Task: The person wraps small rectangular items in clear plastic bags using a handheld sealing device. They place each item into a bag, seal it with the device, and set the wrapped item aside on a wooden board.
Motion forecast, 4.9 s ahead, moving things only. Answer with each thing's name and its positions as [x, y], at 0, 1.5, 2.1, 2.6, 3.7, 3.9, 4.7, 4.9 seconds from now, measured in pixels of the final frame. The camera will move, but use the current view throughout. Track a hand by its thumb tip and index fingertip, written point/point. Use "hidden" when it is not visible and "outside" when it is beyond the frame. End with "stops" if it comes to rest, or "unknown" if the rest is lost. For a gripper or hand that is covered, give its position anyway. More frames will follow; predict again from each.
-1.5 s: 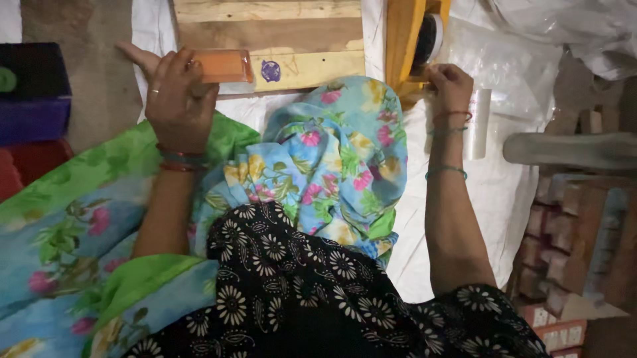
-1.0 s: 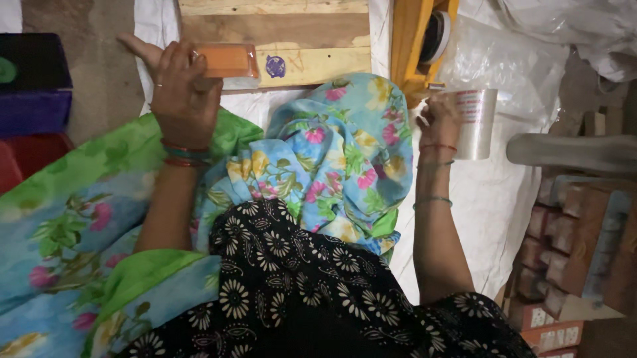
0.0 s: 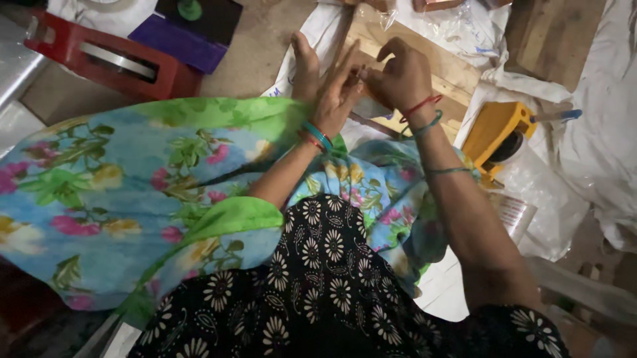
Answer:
plastic-wrapped wooden switch box with red face: [370, 94] [385, 95] [386, 95] [388, 91] [375, 88] [371, 88] stops
left hand: [361, 88]/[353, 49] [374, 114]/[373, 90] [367, 116]/[368, 77] [363, 110]/[363, 82] [345, 86]/[343, 87] [353, 88]/[348, 85] stops
right hand: [365, 71]/[383, 62] [452, 128]/[454, 123] [510, 176]/[509, 174] [498, 196]/[497, 201] [408, 53]/[408, 56] [395, 56]/[395, 60] [390, 60]/[390, 65] [390, 61]/[390, 66]

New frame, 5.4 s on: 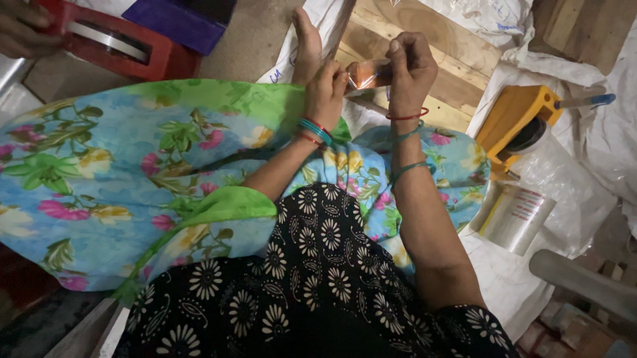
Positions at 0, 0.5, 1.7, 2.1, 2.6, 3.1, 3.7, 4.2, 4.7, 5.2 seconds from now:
plastic-wrapped wooden switch box with red face: [372, 75] [374, 73] [385, 64] [373, 67] [362, 69] [376, 60] [374, 56] [374, 76] [370, 67] [373, 65]
left hand: [345, 72]/[342, 71] [347, 65]/[347, 69] [358, 82]/[363, 63] [353, 78]/[347, 55] [353, 41]/[345, 40] [361, 78]/[361, 47] [359, 57]/[360, 45] [352, 67]/[350, 43] [347, 66]/[342, 34] [357, 63]/[349, 24]
right hand: [394, 43]/[395, 48] [399, 42]/[399, 46] [371, 86]/[389, 87] [364, 101]/[380, 96] [358, 101]/[374, 77] [382, 83]/[399, 59] [546, 174]/[557, 171] [526, 174]/[525, 175] [505, 180]/[500, 185] [520, 92]/[517, 89]

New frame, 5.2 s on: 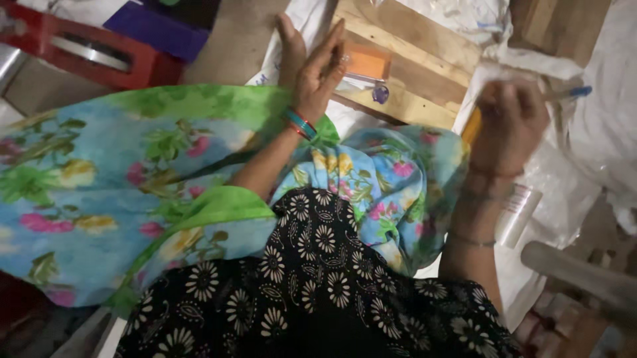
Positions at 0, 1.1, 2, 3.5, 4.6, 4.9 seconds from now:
plastic-wrapped wooden switch box with red face: [362, 67] [366, 68] [362, 75] [368, 90] stops
left hand: [347, 64]/[339, 27] [355, 87]/[332, 40] [351, 80]/[352, 57] [361, 103]/[367, 88] [363, 103]/[369, 73] [362, 98]/[373, 70]
right hand: [502, 89]/[499, 86] [380, 62]/[385, 60] [366, 97]/[375, 67] [509, 165]/[508, 166] [461, 122]/[463, 119] [379, 84]/[389, 81]

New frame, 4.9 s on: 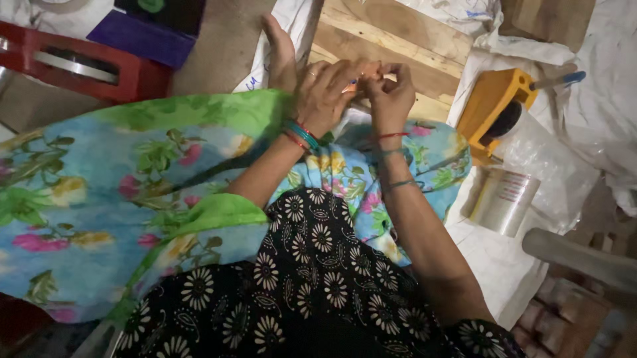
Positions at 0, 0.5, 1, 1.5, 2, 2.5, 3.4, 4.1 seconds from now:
plastic-wrapped wooden switch box with red face: [358, 78] [360, 69] [363, 88] [369, 104] [361, 85] [371, 78] [388, 73] hidden
left hand: [352, 91]/[360, 61] [351, 81]/[359, 66] [365, 103]/[369, 78] [349, 91]/[347, 73] [338, 84]/[334, 77] [344, 100]/[340, 98] [308, 52]/[298, 23] [319, 94]/[303, 45]
right hand: [369, 75]/[379, 70] [364, 82]/[382, 87] [394, 81]/[372, 83] [396, 93]/[382, 79] [379, 93]/[367, 87] [382, 91]/[374, 89] [404, 89]/[397, 78] outside

